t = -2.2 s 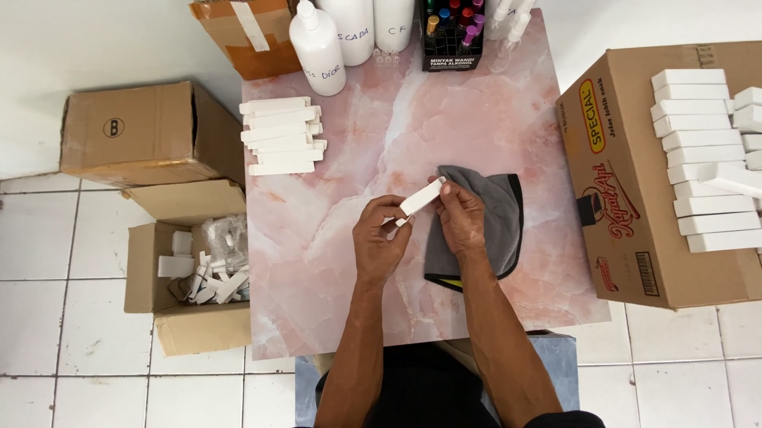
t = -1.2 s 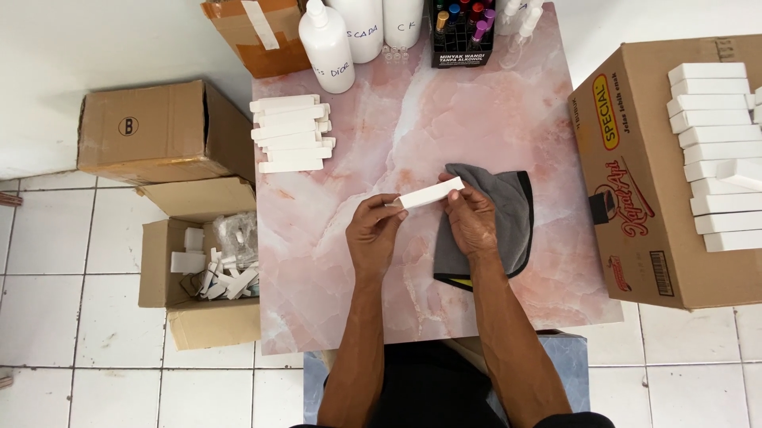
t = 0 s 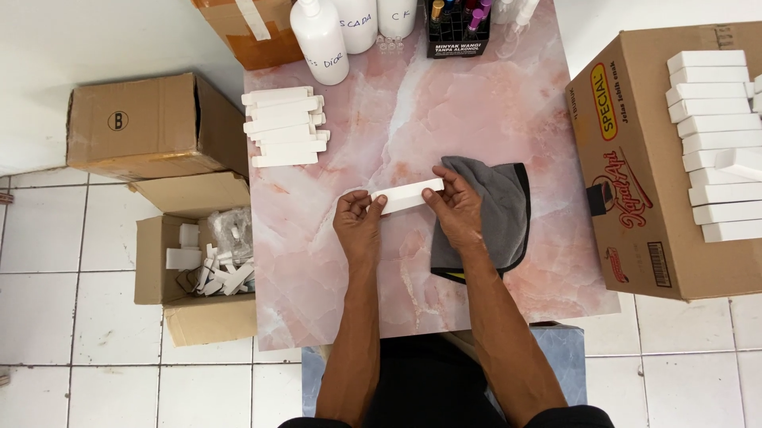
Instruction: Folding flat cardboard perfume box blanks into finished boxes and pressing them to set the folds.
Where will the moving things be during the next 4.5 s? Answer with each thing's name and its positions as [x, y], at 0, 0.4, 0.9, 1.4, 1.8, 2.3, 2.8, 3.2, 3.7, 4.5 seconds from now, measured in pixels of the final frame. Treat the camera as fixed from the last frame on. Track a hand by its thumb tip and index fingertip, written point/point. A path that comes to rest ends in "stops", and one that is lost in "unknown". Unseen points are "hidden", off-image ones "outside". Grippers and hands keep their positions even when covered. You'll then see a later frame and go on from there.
white cardboard box blank: [407, 195] [405, 192] [371, 200] [386, 201] [404, 205] [415, 217] [412, 211] [407, 221] [408, 226] [395, 224]
left hand: [383, 196]/[365, 193] [394, 196]/[372, 177] [357, 194]/[363, 180] [384, 199]/[382, 180] [408, 209]/[402, 198] [414, 229]/[422, 228] [403, 230]/[398, 193] [412, 231]/[408, 208] [403, 228]/[404, 198] [397, 210]/[387, 202]
right hand: [423, 190]/[436, 169] [423, 198]/[435, 189] [412, 218]/[415, 197] [413, 219]/[414, 204] [416, 212]/[413, 202] [443, 196]/[422, 187] [410, 219]/[421, 197] [405, 225]/[410, 207] [400, 233]/[405, 214] [411, 222]/[409, 208]

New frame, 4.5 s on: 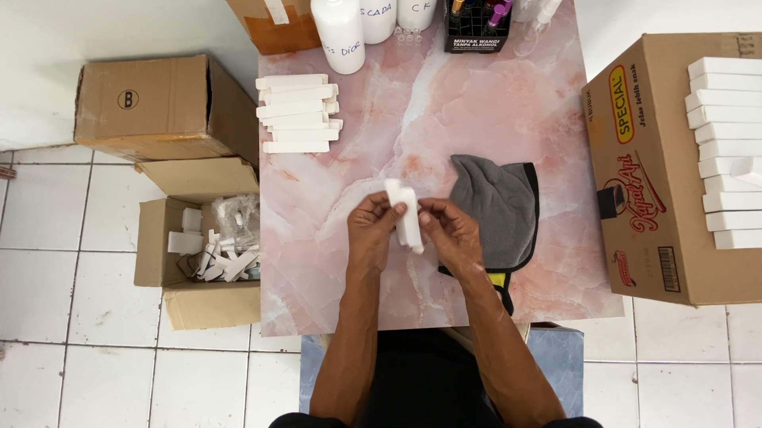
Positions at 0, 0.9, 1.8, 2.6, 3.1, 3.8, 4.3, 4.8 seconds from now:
white cardboard box blank: [406, 215] [400, 197] [399, 193] [403, 199] [401, 201] [401, 199] [409, 210] [396, 189]
left hand: [409, 201]/[398, 193] [403, 195]/[377, 180] [401, 191]/[401, 185] [409, 221]/[397, 203] [399, 203]/[396, 188] [399, 210]/[383, 180] [413, 217]/[410, 204] [399, 188]/[396, 181]
right hand: [422, 214]/[420, 201] [413, 220]/[420, 204] [420, 212]/[423, 203] [410, 171]/[414, 164] [444, 175]/[448, 161] [407, 159]/[405, 163] [410, 195]/[410, 177] [429, 192]/[419, 193]

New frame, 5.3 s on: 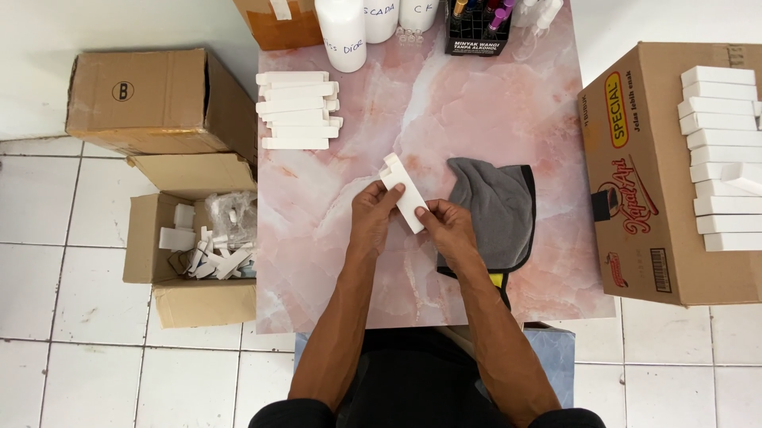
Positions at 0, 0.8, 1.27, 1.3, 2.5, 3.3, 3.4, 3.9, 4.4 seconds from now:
gray and yellow cloth: [492, 218] [492, 218] [488, 219] [488, 219] [461, 224] [457, 214] [458, 215] [459, 216] [464, 212]
left hand: [408, 182]/[404, 182] [400, 178]/[398, 178] [402, 190]/[394, 176] [402, 190]/[396, 180] [403, 202]/[411, 186] [402, 204]/[410, 189] [402, 204]/[410, 189] [398, 209]/[410, 198] [396, 220]/[408, 202]
right hand: [414, 208]/[413, 211] [429, 219]/[434, 202] [453, 174]/[464, 164] [450, 173]/[462, 164] [418, 177]/[410, 176] [421, 161]/[417, 160] [417, 165]/[411, 167] [417, 164]/[412, 170] [422, 167]/[414, 169]

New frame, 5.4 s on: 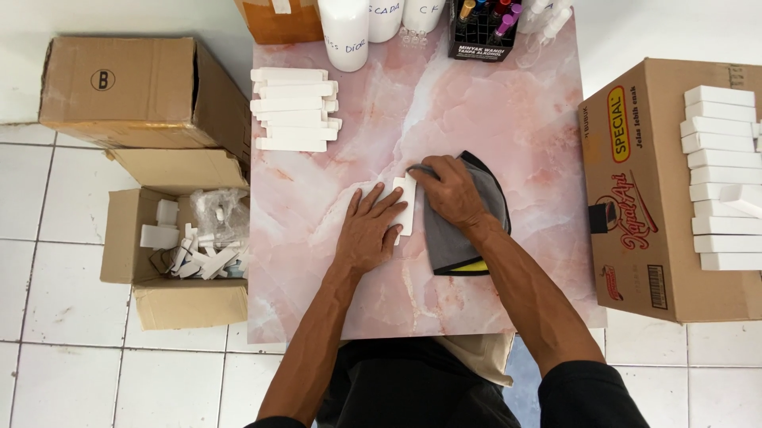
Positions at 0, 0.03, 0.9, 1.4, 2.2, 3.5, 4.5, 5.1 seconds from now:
gray and yellow cloth: [463, 218] [464, 217] [464, 222] [462, 236] [463, 264] [452, 266] [444, 237] [450, 243]
left hand: [399, 227]/[405, 205] [398, 227]/[406, 205] [402, 226]/[405, 206] [390, 224]/[401, 193] [389, 223]/[398, 188] stops
right hand: [419, 174]/[412, 175] [418, 174]/[411, 176] [426, 175]/[415, 176] [419, 188]/[412, 190] [415, 221]/[410, 225] [408, 217]/[397, 221] [408, 182]/[401, 182] [408, 195]/[399, 198]

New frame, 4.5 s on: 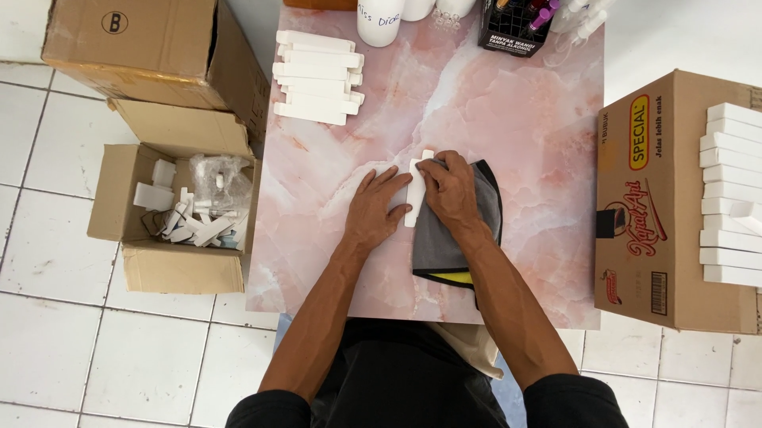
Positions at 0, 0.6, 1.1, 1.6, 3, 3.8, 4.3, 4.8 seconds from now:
gray and yellow cloth: [456, 225] [463, 230] [466, 240] [467, 255] [455, 233] [459, 222] [465, 232] [470, 246]
left hand: [409, 206]/[411, 178] [410, 204]/[410, 176] [410, 204]/[411, 175] [409, 205]/[411, 176] [408, 208]/[417, 202] [411, 216]/[415, 204] [409, 220]/[411, 171] [402, 222]/[416, 174]
right hand: [426, 166]/[419, 165] [426, 178]/[416, 180] [426, 191]/[415, 195] [421, 209]/[415, 211] [420, 174]/[415, 176] [423, 161]/[419, 163] [427, 183]/[418, 183] [426, 203]/[420, 207]

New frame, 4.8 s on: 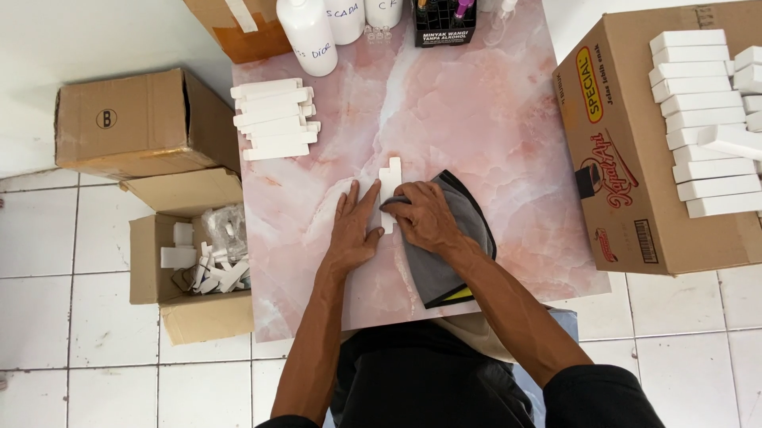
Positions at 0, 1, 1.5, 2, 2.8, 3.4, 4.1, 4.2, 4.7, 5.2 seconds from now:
white cardboard box blank: [389, 194] [391, 195] [390, 195] [391, 196] [391, 183] [404, 212] stops
gray and yellow cloth: [445, 240] [446, 256] [451, 270] [442, 262] [453, 271] [460, 271] [452, 240] [450, 237] [451, 254] [450, 253]
left hand: [380, 231]/[380, 184] [374, 233]/[384, 189] [379, 223]/[385, 189] [384, 222]/[385, 190] [404, 206]/[392, 177] [398, 212]/[387, 192] [402, 216]/[405, 202] stops
right hand: [393, 209]/[389, 214] [392, 226]/[390, 234] [393, 245]/[391, 253] [397, 219]/[388, 223] [433, 218]/[424, 214] [430, 216]/[424, 214] [417, 183]/[410, 188] [413, 180]/[407, 182] [415, 203]/[407, 199] [413, 202]/[406, 199]

